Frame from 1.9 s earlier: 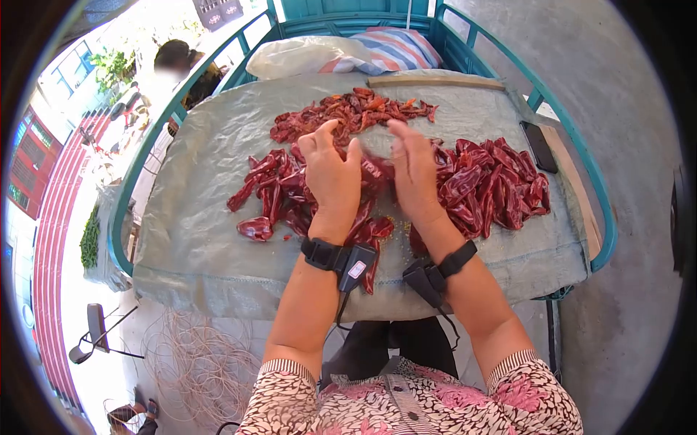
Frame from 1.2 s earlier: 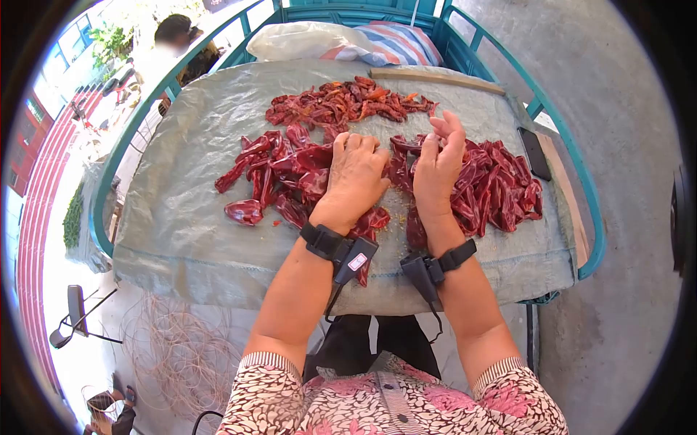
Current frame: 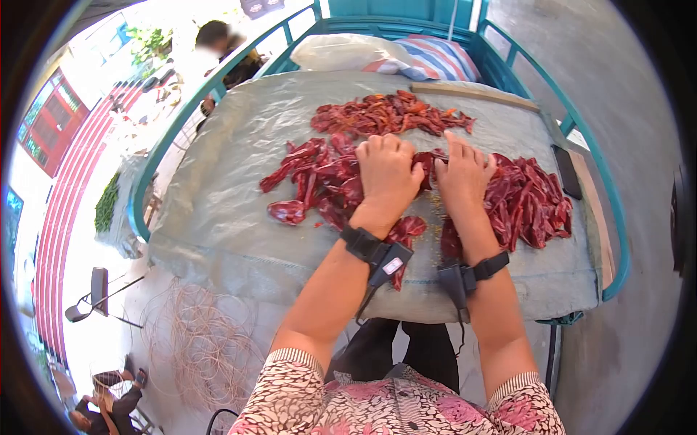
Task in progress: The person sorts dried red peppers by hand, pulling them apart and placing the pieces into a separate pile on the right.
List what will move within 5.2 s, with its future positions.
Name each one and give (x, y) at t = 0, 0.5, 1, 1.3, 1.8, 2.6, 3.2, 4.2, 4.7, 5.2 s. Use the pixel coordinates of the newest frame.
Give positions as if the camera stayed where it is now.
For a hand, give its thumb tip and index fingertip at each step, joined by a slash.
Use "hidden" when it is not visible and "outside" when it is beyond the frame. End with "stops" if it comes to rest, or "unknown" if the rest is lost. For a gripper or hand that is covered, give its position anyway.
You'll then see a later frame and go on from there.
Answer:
broad dark red dried pepper: hidden hidden (419, 178) (418, 177) (421, 168) (424, 177) (437, 147) (427, 135) stops
left hand: (414, 163)/(411, 150) (416, 163)/(420, 149) (418, 145)/(410, 119) (413, 137)/(404, 116) (411, 138)/(408, 132) (420, 155)/(417, 144) (438, 162)/(431, 132) (422, 166)/(420, 148) (422, 167)/(422, 150) (430, 169)/(425, 150)
right hand: (437, 159)/(448, 134) (440, 163)/(441, 150) (439, 148)/(445, 133) (430, 149)/(435, 131) (438, 152)/(448, 124) (437, 181)/(450, 167) (474, 143)/(477, 128) (448, 172)/(458, 159) (447, 171)/(443, 165) (435, 156)/(432, 150)

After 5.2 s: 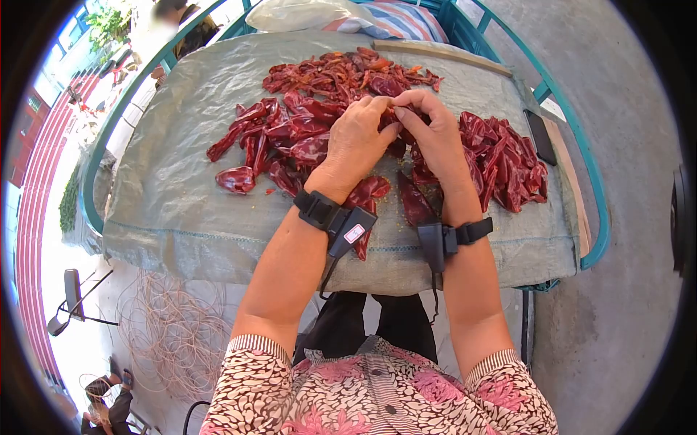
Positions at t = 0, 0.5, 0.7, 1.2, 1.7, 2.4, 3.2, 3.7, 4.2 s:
long dark red dried pepper: (401, 122) (427, 96) (416, 95) (383, 86) (371, 99) hidden hidden hidden hidden
left hand: (393, 125)/(388, 104) (384, 103)/(370, 82) (408, 122)/(394, 89) (383, 106)/(368, 75) (380, 104)/(374, 86) (405, 155)/(409, 130) (367, 106)/(367, 96) (415, 155)/(411, 141) (414, 191)/(419, 171)
right hand: (399, 109)/(395, 104) (432, 92)/(434, 74) (421, 94)/(419, 82) (427, 117)/(414, 109) (424, 133)/(416, 130) (414, 107)/(417, 121) (434, 94)/(434, 90) (418, 169)/(397, 141) (448, 370)/(427, 385)

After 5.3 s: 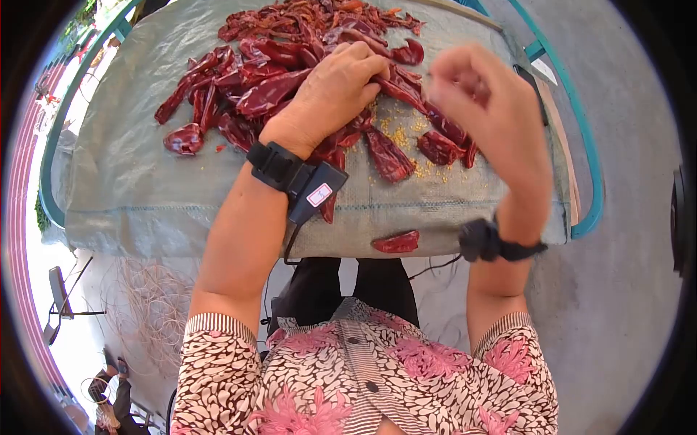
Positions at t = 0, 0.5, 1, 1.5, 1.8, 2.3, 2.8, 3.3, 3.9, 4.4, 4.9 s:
small red dried pepper: (396, 241) (387, 256) hidden hidden hidden hidden hidden hidden hidden hidden hidden
wide triangular dried pepper: (388, 156) (388, 156) (386, 151) (402, 137) stops
left hand: (372, 84)/(381, 73) (381, 81)/(383, 68) (382, 67)/(376, 63) (391, 87)/(398, 72) (392, 113)/(392, 89) (390, 101)/(383, 92) (406, 99)/(405, 87) (394, 79)/(375, 72) (387, 86)/(399, 64) (382, 76)/(376, 35) (379, 74)/(378, 47)
right hand: (430, 93)/(436, 81) (388, 256)/(397, 248) (388, 179)/(396, 139) (456, 119)/(459, 99) (459, 116)/(457, 101) (437, 158)/(443, 127) (429, 117)/(437, 88) (435, 103)/(436, 76) (401, 96)/(402, 69) (441, 94)/(443, 70) (459, 58)/(463, 40)

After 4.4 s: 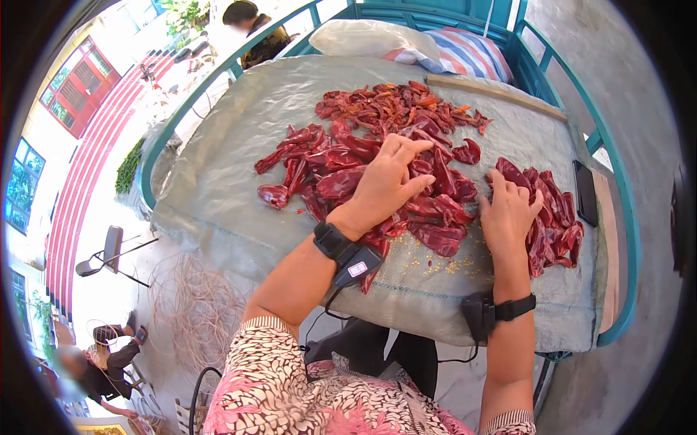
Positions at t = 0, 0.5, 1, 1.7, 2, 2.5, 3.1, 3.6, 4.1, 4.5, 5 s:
slender pale red dried pepper: hidden hidden hidden (494, 175) (463, 182) (447, 149) hidden hidden hidden hidden hidden
orange-tipped red dried pepper: hidden hidden hidden hidden hidden hidden (440, 174) (430, 153) hidden hidden hidden
wrinkled glossy dried pepper: hidden hidden hidden hidden hidden hidden hidden hidden (502, 186) (461, 181) (460, 174)
left hand: (430, 182)/(430, 145) (428, 180)/(430, 156) (437, 186)/(429, 166) (433, 186)/(439, 167) (438, 196)/(448, 162) (431, 173)/(432, 149) (429, 187)/(446, 153) (415, 165)/(419, 145) (435, 195)/(455, 172) (440, 194)/(454, 168) (434, 209)/(454, 203)
right hand: (489, 197)/(493, 174) (495, 169)/(499, 152) (501, 166)/(501, 159) (496, 171)/(501, 165) (477, 180)/(479, 166) (477, 185)/(488, 180) (463, 199)/(456, 192) (509, 179)/(513, 181) (516, 168)/(515, 164) (481, 181)/(480, 166) (524, 189)/(539, 177)

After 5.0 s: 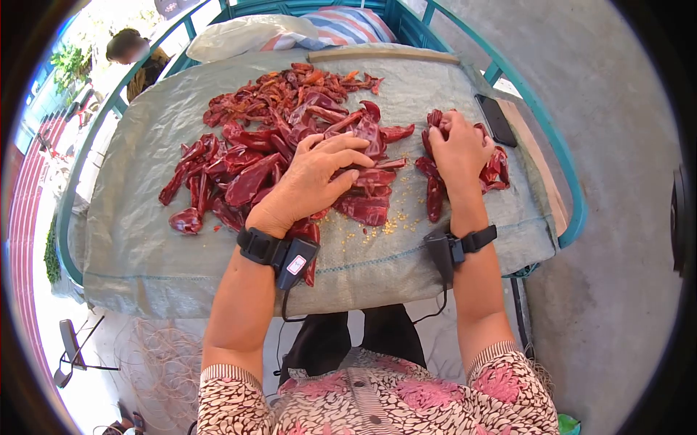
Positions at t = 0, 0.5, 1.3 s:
curved glossy dried pepper: hidden (422, 139) (389, 137)
left hand: (350, 177)/(369, 164) (343, 164)/(361, 149) (360, 177)/(359, 121)
right hand: (434, 131)/(446, 116) (416, 149)/(420, 124) (386, 139)/(392, 111)

